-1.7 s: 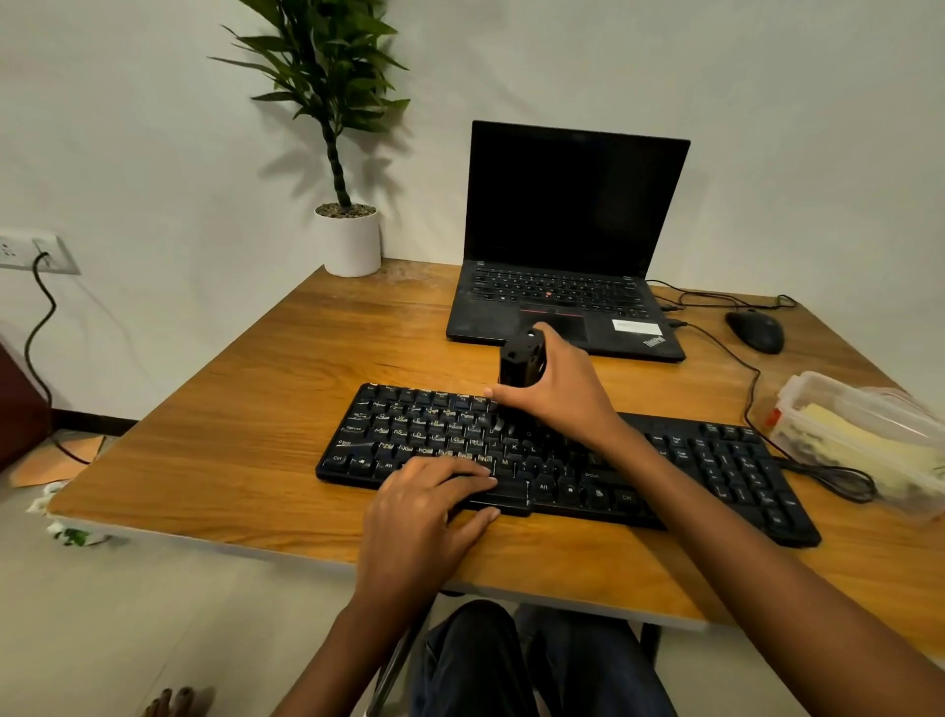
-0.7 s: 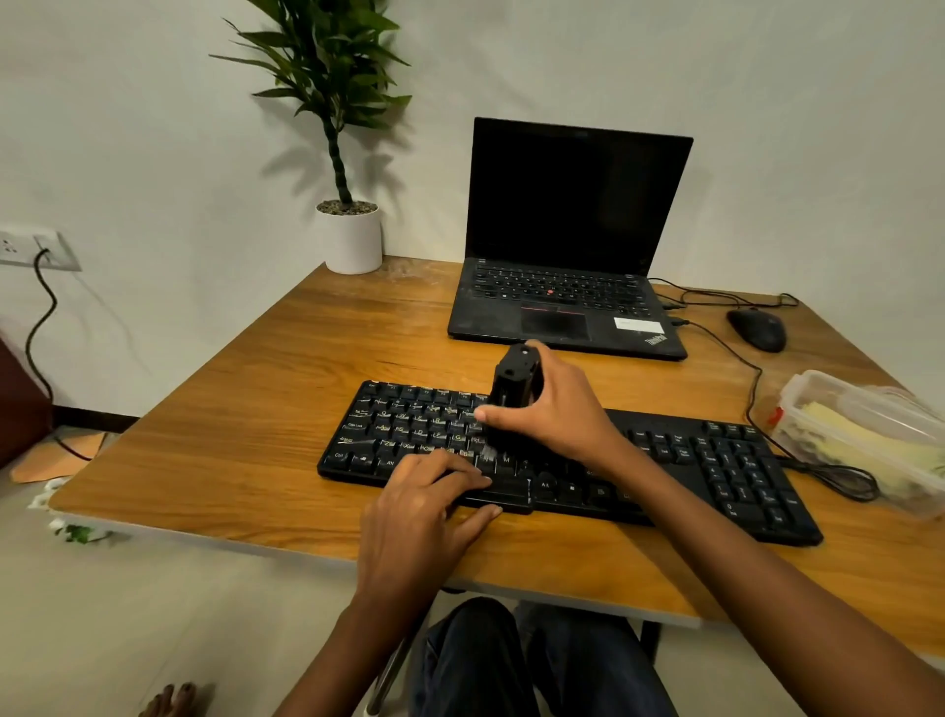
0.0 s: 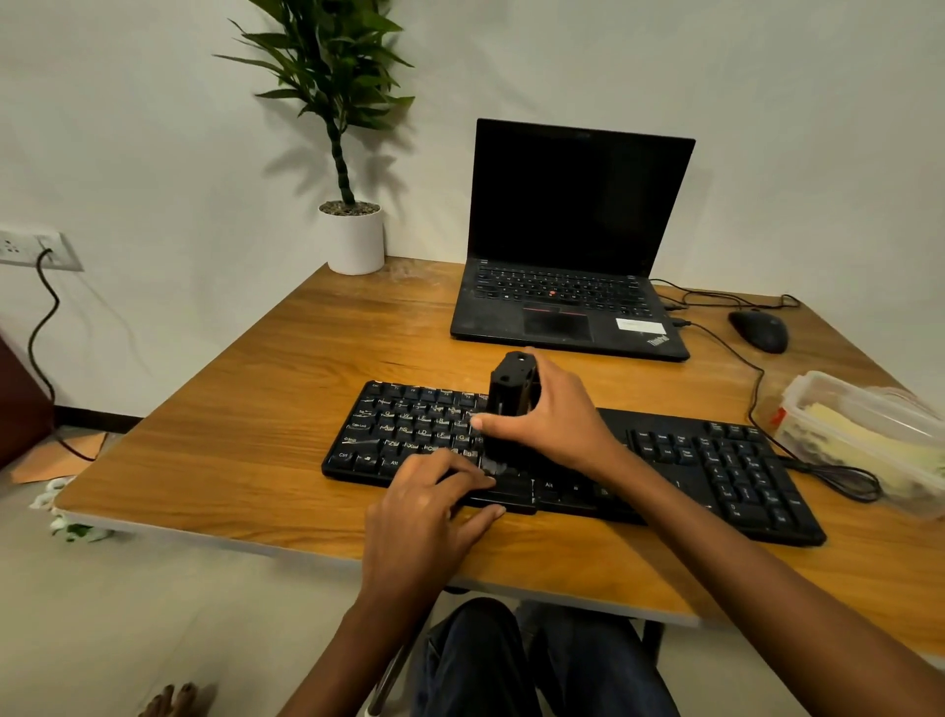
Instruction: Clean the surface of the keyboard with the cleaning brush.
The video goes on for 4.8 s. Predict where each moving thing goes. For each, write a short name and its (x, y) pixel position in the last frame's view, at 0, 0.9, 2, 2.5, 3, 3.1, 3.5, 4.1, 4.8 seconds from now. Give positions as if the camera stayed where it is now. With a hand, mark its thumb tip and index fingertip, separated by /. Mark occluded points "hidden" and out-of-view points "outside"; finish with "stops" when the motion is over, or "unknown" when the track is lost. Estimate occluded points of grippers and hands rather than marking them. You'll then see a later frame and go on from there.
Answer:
black cleaning brush: (511, 405) (528, 359) (507, 365) (507, 354) (510, 357) (512, 346) (499, 357) (554, 336) (482, 373)
left hand: (503, 511)/(489, 482) (506, 505)/(490, 484) (504, 503)/(492, 483) (506, 505)/(491, 485) (504, 503)/(492, 483) (504, 505)/(490, 484) (504, 513)/(491, 487) (383, 370)/(390, 354) (354, 385)/(373, 368)
right hand: (468, 417)/(498, 377) (493, 362)/(520, 330) (476, 369)/(498, 329) (471, 360)/(502, 327) (476, 363)/(504, 323) (475, 353)/(509, 317) (465, 361)/(496, 324) (541, 355)/(547, 315) (467, 395)/(466, 361)

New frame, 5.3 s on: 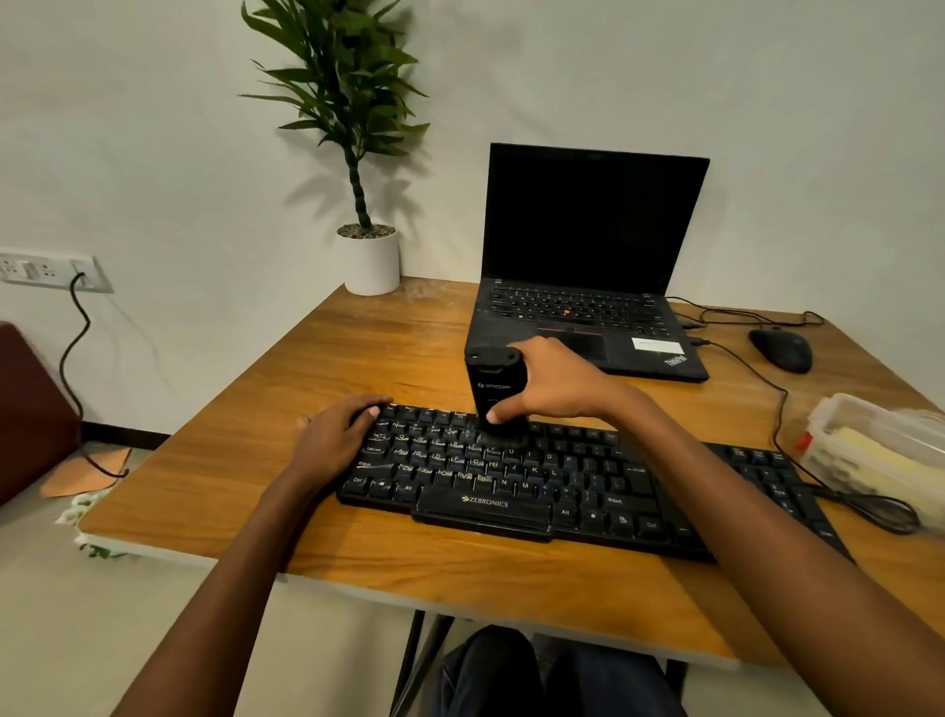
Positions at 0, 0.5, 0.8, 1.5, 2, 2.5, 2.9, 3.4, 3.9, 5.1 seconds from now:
black cleaning brush: (498, 392) (490, 389) (490, 375) (529, 399) (524, 399) (522, 389) (515, 381) (508, 380) (500, 382) (491, 381)
right hand: (486, 416)/(489, 381) (478, 405)/(492, 346) (481, 391)/(471, 319) (514, 406)/(499, 331) (510, 416)/(491, 338) (510, 402)/(489, 329) (503, 394)/(497, 322) (495, 390)/(483, 320) (492, 393)/(464, 325) (475, 389)/(471, 321)

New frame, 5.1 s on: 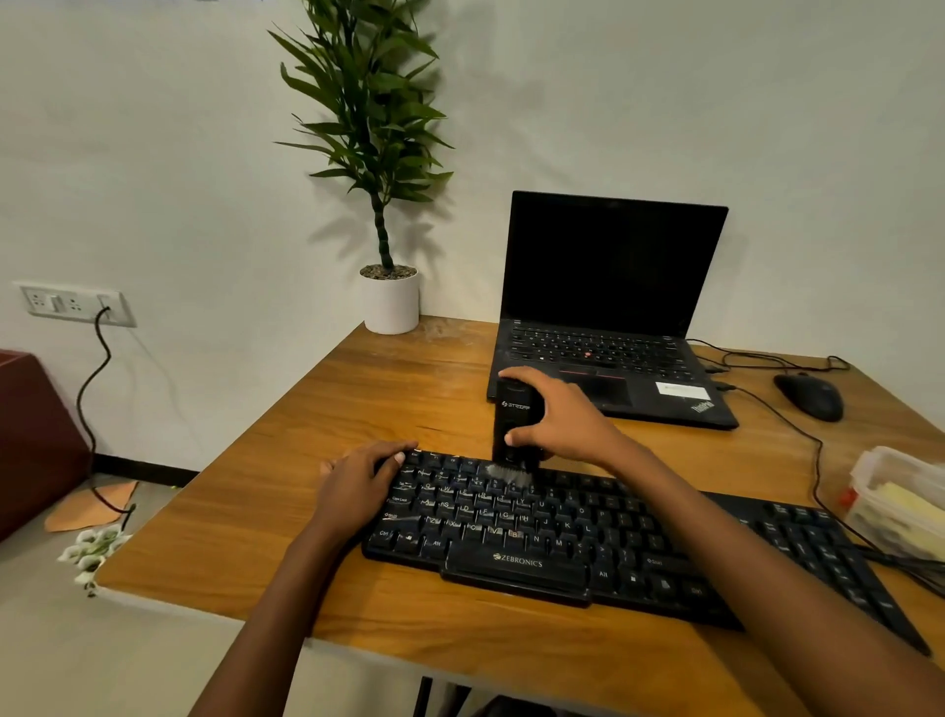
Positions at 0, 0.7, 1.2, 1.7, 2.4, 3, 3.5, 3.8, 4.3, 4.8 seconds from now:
black cleaning brush: (518, 427) (467, 418) (470, 421) (483, 418) (436, 413) (456, 411) (424, 398) (430, 408) (422, 414) (443, 416)
right hand: (503, 436)/(498, 365) (454, 426)/(456, 355) (457, 435)/(451, 362) (472, 429)/(462, 358) (426, 428)/(420, 354) (448, 416)/(429, 352) (415, 416)/(404, 345) (422, 412)/(411, 344) (415, 426)/(394, 356) (436, 427)/(410, 360)

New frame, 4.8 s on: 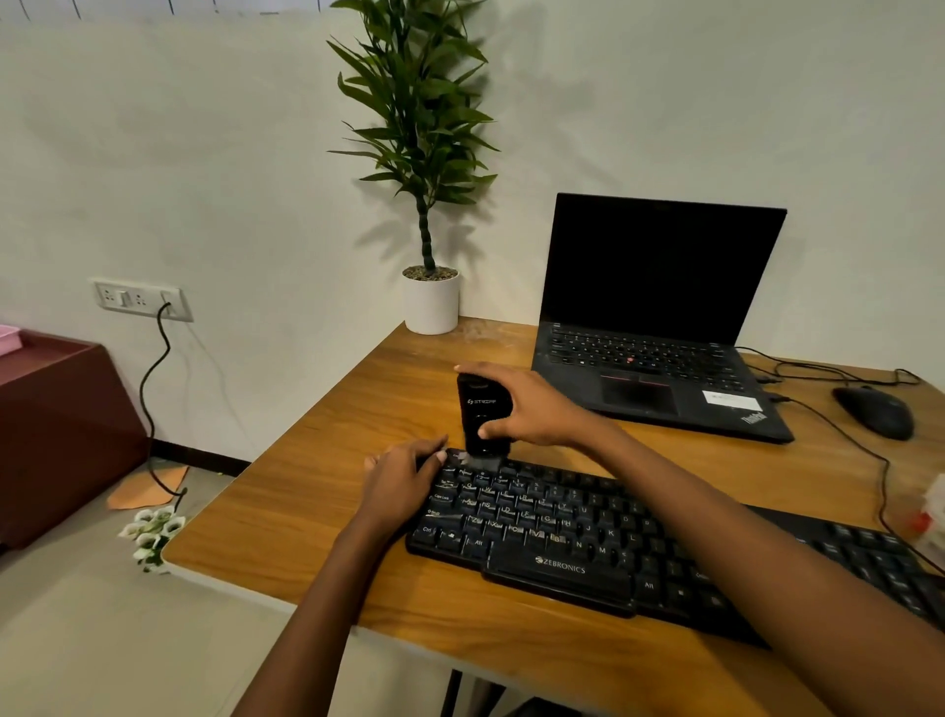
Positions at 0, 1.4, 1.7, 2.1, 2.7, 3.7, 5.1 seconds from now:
black cleaning brush: (486, 418) (461, 411) (470, 396) (485, 419) (462, 432) (471, 412) (503, 430)
left hand: (441, 443)/(445, 425) (441, 445)/(448, 428) (440, 446)/(446, 429) (443, 445)/(460, 431) (440, 447)/(459, 452) (437, 445)/(456, 442) (443, 442)/(453, 430)
right hand: (479, 429)/(454, 361) (455, 419)/(437, 355) (460, 410)/(449, 346) (474, 428)/(458, 358) (452, 436)/(439, 362) (458, 425)/(455, 353) (489, 439)/(475, 366)

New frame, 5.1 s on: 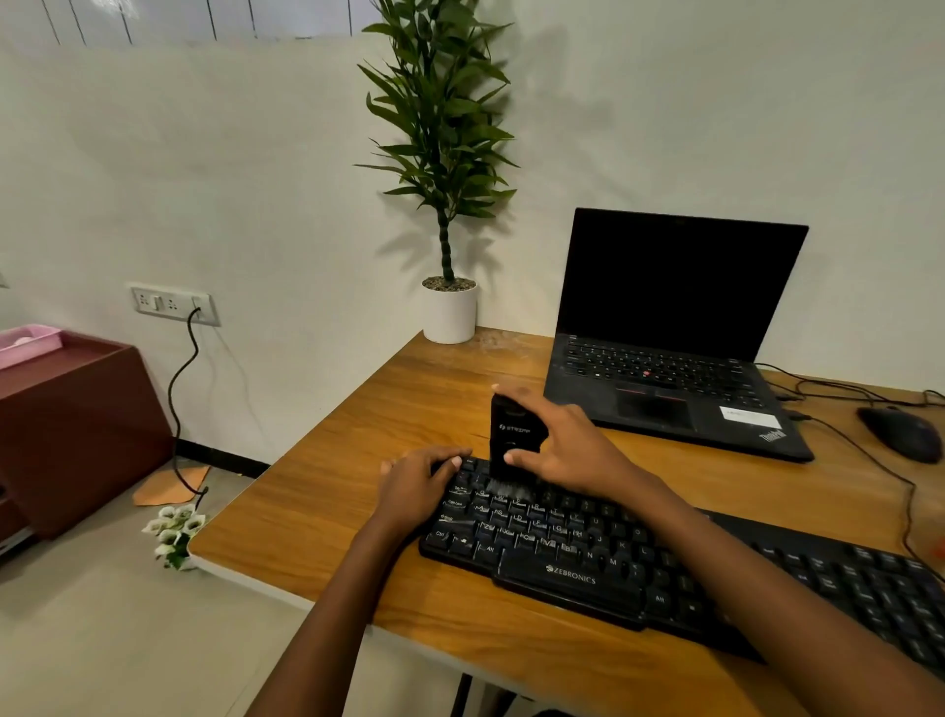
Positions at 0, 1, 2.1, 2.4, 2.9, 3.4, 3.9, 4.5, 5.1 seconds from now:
black cleaning brush: (517, 439) (547, 446) (601, 459) (559, 410) (475, 435) (478, 452) (475, 447) (506, 452) (531, 450)
left hand: (457, 450)/(468, 438) (457, 451)/(468, 440) (456, 452)/(467, 440) (457, 452)/(470, 440) (456, 458)/(474, 460) (450, 459)/(468, 462) (450, 458)/(467, 465) (460, 451)/(469, 444) (460, 452)/(472, 443)
right hand: (503, 448)/(491, 376) (537, 460)/(520, 384) (593, 475)/(564, 400) (546, 428)/(532, 349) (467, 444)/(448, 371) (464, 470)/(456, 391) (464, 459)/(454, 383) (492, 468)/(479, 391) (514, 466)/(507, 390)

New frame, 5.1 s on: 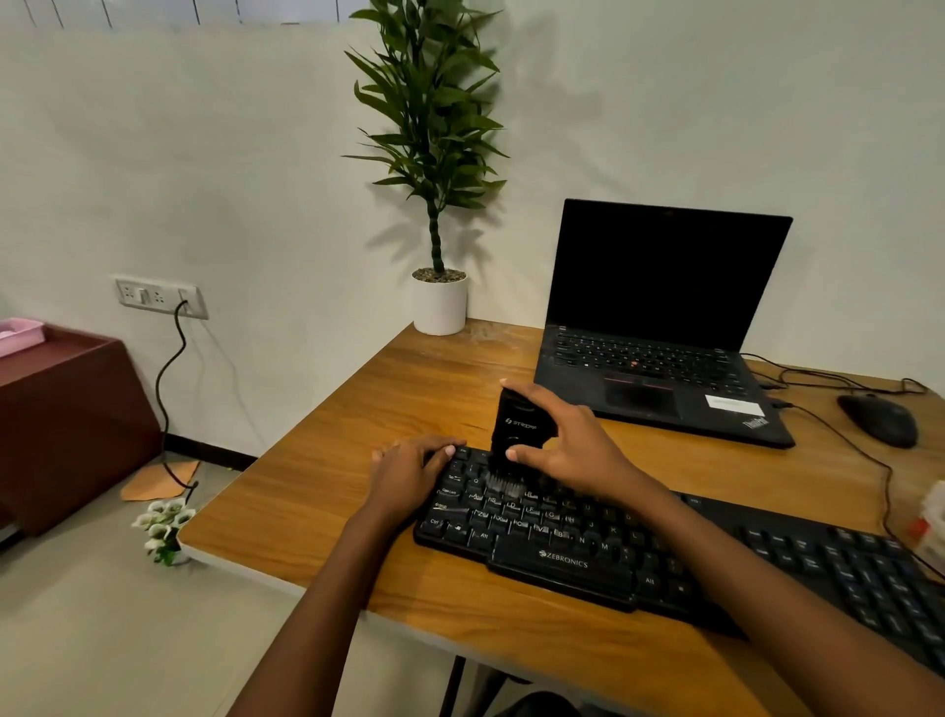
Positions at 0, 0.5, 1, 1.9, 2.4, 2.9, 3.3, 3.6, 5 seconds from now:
black cleaning brush: (520, 436) (530, 435) (538, 435) (564, 448) (566, 450) (521, 436) (600, 462) (579, 454) (492, 438)
right hand: (503, 453)/(496, 378) (514, 449)/(502, 373) (522, 453)/(511, 377) (544, 465)/(535, 388) (548, 464)/(536, 387) (505, 457)/(500, 381) (583, 479)/(561, 400) (564, 473)/(557, 392) (477, 452)/(463, 377)

